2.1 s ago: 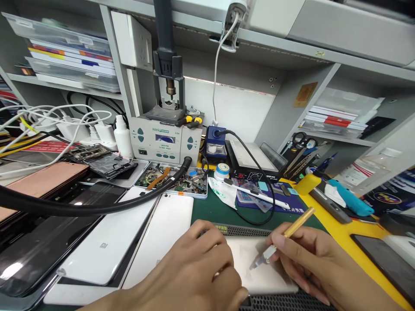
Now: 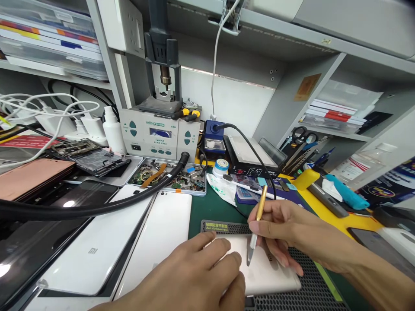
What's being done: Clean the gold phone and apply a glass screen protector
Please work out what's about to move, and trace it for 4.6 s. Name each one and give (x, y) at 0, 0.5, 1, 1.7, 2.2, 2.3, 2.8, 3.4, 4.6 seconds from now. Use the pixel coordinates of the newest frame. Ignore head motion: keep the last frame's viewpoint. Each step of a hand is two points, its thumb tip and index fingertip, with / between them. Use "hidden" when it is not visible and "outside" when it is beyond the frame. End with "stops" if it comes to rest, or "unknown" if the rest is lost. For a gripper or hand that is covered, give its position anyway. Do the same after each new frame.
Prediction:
gold phone: (252, 264) (252, 265) (251, 264) (251, 264) (251, 265) (249, 265) (249, 264) (252, 265) (262, 265)
gold-handled craft knife: (257, 225) (257, 227) (257, 228) (259, 225) (260, 227) (259, 230) (260, 231) (264, 216) (305, 203)
left hand: (235, 284)/(237, 285) (235, 274)/(240, 279) (238, 285)/(238, 283) (233, 281)/(239, 284) (237, 288)/(235, 285) (238, 288)/(237, 286) (234, 279)/(239, 284) (234, 273)/(230, 288) (240, 274)/(241, 271)
right hand: (246, 228)/(255, 235) (246, 229)/(256, 237) (245, 234)/(255, 240) (245, 231)/(257, 236) (245, 233)/(257, 237) (246, 235)/(258, 240) (248, 234)/(257, 240) (251, 218)/(258, 226) (286, 210)/(303, 216)

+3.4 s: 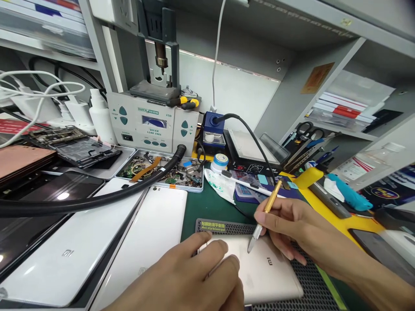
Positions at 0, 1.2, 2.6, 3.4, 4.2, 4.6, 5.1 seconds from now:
gold phone: (252, 270) (264, 273) (284, 296) (250, 276) (235, 276) (238, 276) (241, 273)
gold-handled craft knife: (265, 216) (310, 203) hidden (292, 220) stops
white wipe with green stains: (220, 185) (220, 185) (240, 257) (246, 249) (244, 264) (244, 267) (240, 269)
left hand: (231, 278)/(226, 295) (239, 284)/(240, 278) (263, 290)/(264, 281) (216, 310)/(235, 252) outside/(239, 251) (216, 310)/(236, 255) (200, 291)/(242, 260)
right hand: (252, 217)/(259, 226) (290, 209)/(307, 217) (300, 262)/(286, 268) (253, 268)/(260, 293) (257, 275)/(261, 300) (254, 277)/(260, 300) (256, 283)/(259, 297)

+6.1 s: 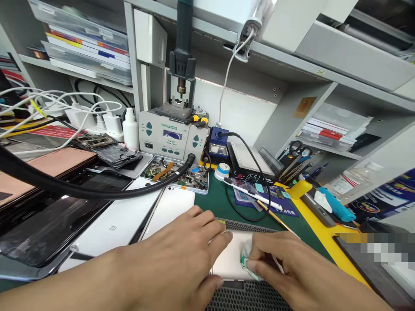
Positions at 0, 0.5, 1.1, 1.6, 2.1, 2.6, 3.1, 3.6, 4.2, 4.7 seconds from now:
white wipe with green stains: (247, 258) (249, 266) (252, 266) (253, 270) (263, 265) (254, 237) (244, 246) (240, 250) (240, 251) (248, 255)
left hand: (223, 280)/(232, 250) (222, 282)/(231, 249) (220, 280)/(232, 250) (220, 279)/(229, 251) (217, 279)/(229, 250) (218, 276)/(228, 248) (221, 279)/(232, 244) (223, 281)/(232, 240) (224, 283)/(232, 242) (222, 282)/(227, 246)
right hand: (256, 260)/(265, 276) (240, 263)/(257, 259) (235, 261)/(258, 255) (243, 271)/(265, 261) (246, 265)/(272, 255) (247, 229)/(252, 236) (246, 237)/(252, 251) (242, 240)/(247, 252) (241, 241)/(242, 256) (243, 238)/(245, 249)

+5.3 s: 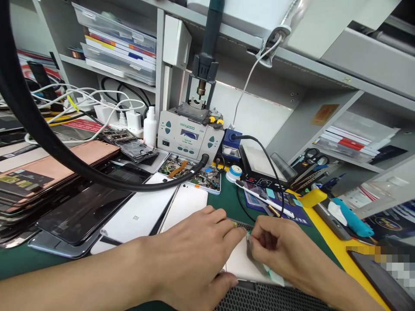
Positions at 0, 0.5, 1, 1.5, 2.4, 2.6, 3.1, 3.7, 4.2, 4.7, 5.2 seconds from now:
gold phone: (244, 259) (241, 265) (239, 261) (246, 259) (252, 263) (252, 260) (261, 261) (257, 260) (255, 259) (247, 259) (246, 257)
white wipe with green stains: (263, 263) (258, 280) (257, 278) (262, 273) (273, 275) (271, 277) (294, 287) (279, 278) (271, 269) (250, 262) (254, 288)
left hand: (238, 282)/(238, 252) (238, 286)/(244, 250) (239, 283)/(248, 239) (238, 285)/(248, 237) (238, 286)/(245, 244) (238, 284)/(247, 242) (230, 278)/(245, 244) (232, 282)/(248, 238) (221, 281)/(240, 229) (225, 280)/(241, 236) (227, 281)/(241, 235)
right hand: (258, 245)/(261, 255) (252, 242)/(260, 256) (254, 246)/(263, 261) (262, 250)/(270, 262) (265, 249)/(275, 260) (268, 254)/(274, 262) (285, 268)/(290, 269) (270, 250)/(277, 259) (260, 239)/(265, 251) (250, 237)/(260, 249) (265, 286)/(271, 297)

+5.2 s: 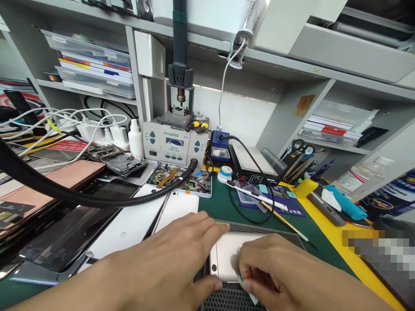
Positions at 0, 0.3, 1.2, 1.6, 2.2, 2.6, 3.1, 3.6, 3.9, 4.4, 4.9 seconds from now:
gold phone: (237, 257) (245, 258) (229, 259) (224, 258) (230, 255) (242, 259) (235, 259) (236, 258) (252, 259) (256, 260) (255, 260)
white wipe with green stains: (247, 288) (266, 276) (223, 271) (224, 276) (222, 280) (259, 259) (244, 263) (239, 258) (271, 248) (289, 254) (286, 254)
left hand: (218, 285)/(231, 235) (217, 282)/(230, 244) (208, 283)/(232, 240) (209, 282)/(236, 236) (208, 284)/(236, 238) (210, 284)/(231, 242) (213, 282)/(228, 252) (215, 284)/(229, 236) (216, 284)/(233, 235) (211, 276)/(239, 228) (220, 276)/(232, 246)
right hand: (259, 284)/(263, 294) (265, 270)/(274, 281) (231, 264)/(232, 278) (233, 271)/(231, 288) (229, 274)/(230, 287) (257, 249)/(268, 261) (244, 239)/(247, 247) (242, 233)/(242, 239) (259, 227)/(266, 238) (274, 235)/(280, 242) (268, 242)/(276, 244)

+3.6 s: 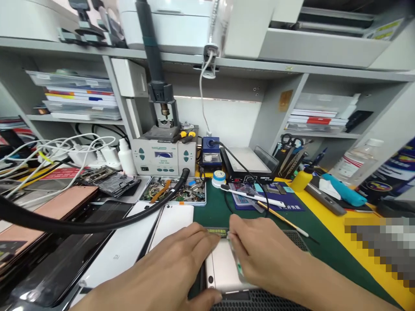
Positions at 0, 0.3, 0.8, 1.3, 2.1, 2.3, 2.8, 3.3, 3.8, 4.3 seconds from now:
gold phone: (233, 266) (249, 265) (253, 265) (252, 265) (255, 266) (252, 269) (251, 267) (254, 266) (250, 232) (250, 270)
white wipe with green stains: (238, 264) (269, 250) (286, 254) (282, 255) (261, 251) (239, 250) (263, 272) (290, 232) (282, 200) (278, 211)
left hand: (212, 297)/(225, 243) (215, 296)/(229, 241) (209, 288)/(232, 234) (217, 287)/(227, 253) (220, 290)/(229, 258) (221, 291)/(228, 258) (222, 295)/(230, 260) (223, 301)/(235, 253) (242, 228)/(224, 233) (241, 253)/(229, 250)
right hand: (239, 237)/(239, 245) (255, 229)/(263, 240) (269, 236)/(276, 242) (263, 244)/(272, 245) (262, 259)/(272, 257) (236, 268)/(243, 266) (262, 295)/(270, 286) (275, 217)/(282, 220) (277, 180)/(280, 187) (266, 192)/(268, 199)

